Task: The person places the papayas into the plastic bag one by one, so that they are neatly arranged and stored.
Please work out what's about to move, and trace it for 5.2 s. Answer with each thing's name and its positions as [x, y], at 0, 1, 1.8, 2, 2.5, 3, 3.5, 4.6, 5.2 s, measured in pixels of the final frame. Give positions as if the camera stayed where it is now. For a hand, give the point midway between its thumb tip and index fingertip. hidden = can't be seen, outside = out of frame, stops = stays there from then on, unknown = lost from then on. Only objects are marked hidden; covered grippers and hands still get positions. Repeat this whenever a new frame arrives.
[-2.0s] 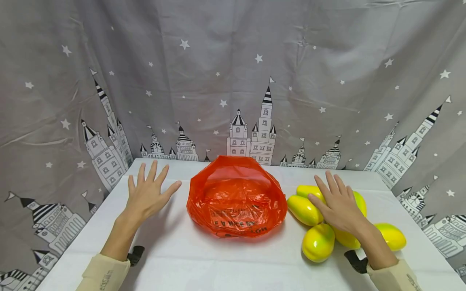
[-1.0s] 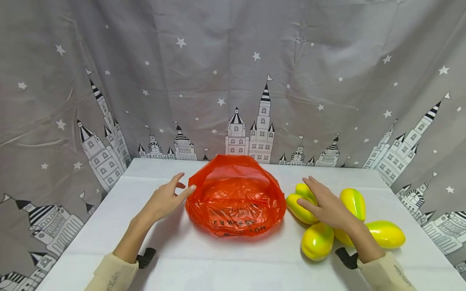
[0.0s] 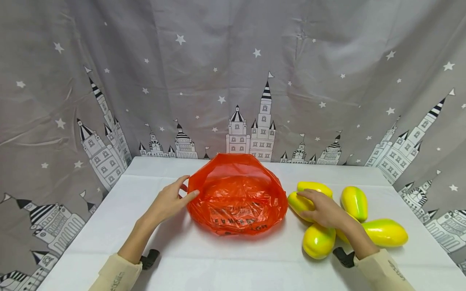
yellow-green papaya: [304, 207] [305, 206] [305, 207] [307, 200] [304, 190] [295, 188] [276, 185] [240, 176] [231, 180]
right hand: [289, 203] [293, 203] [294, 202] [297, 199] [297, 189] [288, 189] [267, 186] [232, 177] [224, 180]

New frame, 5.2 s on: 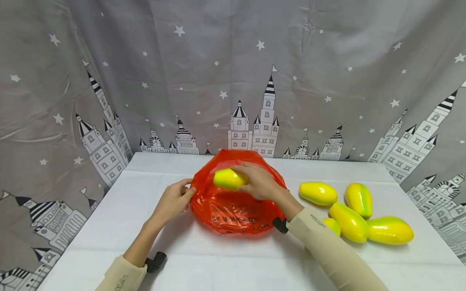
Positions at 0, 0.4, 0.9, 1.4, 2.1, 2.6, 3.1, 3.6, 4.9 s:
yellow-green papaya: [232, 179] [225, 176] stops
right hand: [225, 178] [218, 175] [214, 173] [214, 173] [214, 173] [215, 173] [214, 174] [212, 177] [240, 188]

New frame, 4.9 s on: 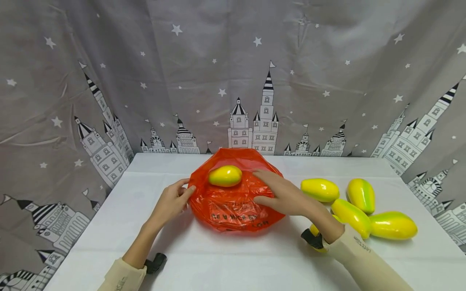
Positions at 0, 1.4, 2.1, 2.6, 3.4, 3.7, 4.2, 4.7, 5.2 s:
right hand: [243, 186] [299, 208] [305, 228] stops

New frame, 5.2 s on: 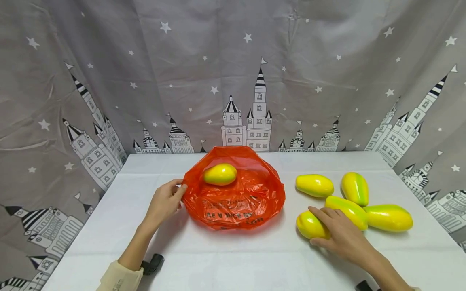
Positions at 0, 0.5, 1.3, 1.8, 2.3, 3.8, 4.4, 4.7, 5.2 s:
yellow-green papaya: [315, 226] [314, 220] [310, 211] [306, 200] [295, 195] [245, 186] [222, 181] [220, 179] [216, 177]
right hand: [301, 224] [303, 217] [299, 207] [294, 200] [285, 193] [233, 185] [213, 181] [209, 178] [205, 178]

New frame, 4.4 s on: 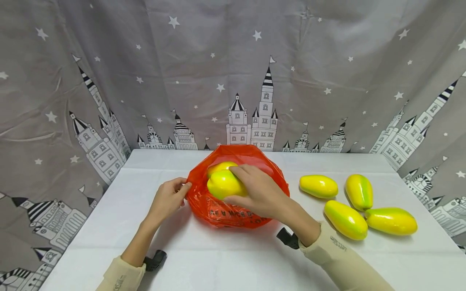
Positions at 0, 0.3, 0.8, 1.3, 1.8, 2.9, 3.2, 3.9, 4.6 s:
yellow-green papaya: [227, 186] [224, 183] [220, 180] [217, 180] [217, 184] stops
right hand: [218, 185] [214, 181] [209, 180] [206, 179] [206, 180] [206, 184] [206, 183] [206, 181] [212, 180]

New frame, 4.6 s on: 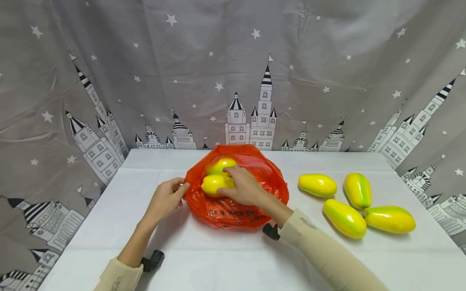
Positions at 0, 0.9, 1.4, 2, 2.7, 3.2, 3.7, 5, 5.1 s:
right hand: [211, 179] [232, 198] [244, 200] [270, 200] [313, 206] [330, 208] [329, 211] [330, 216] [330, 216]

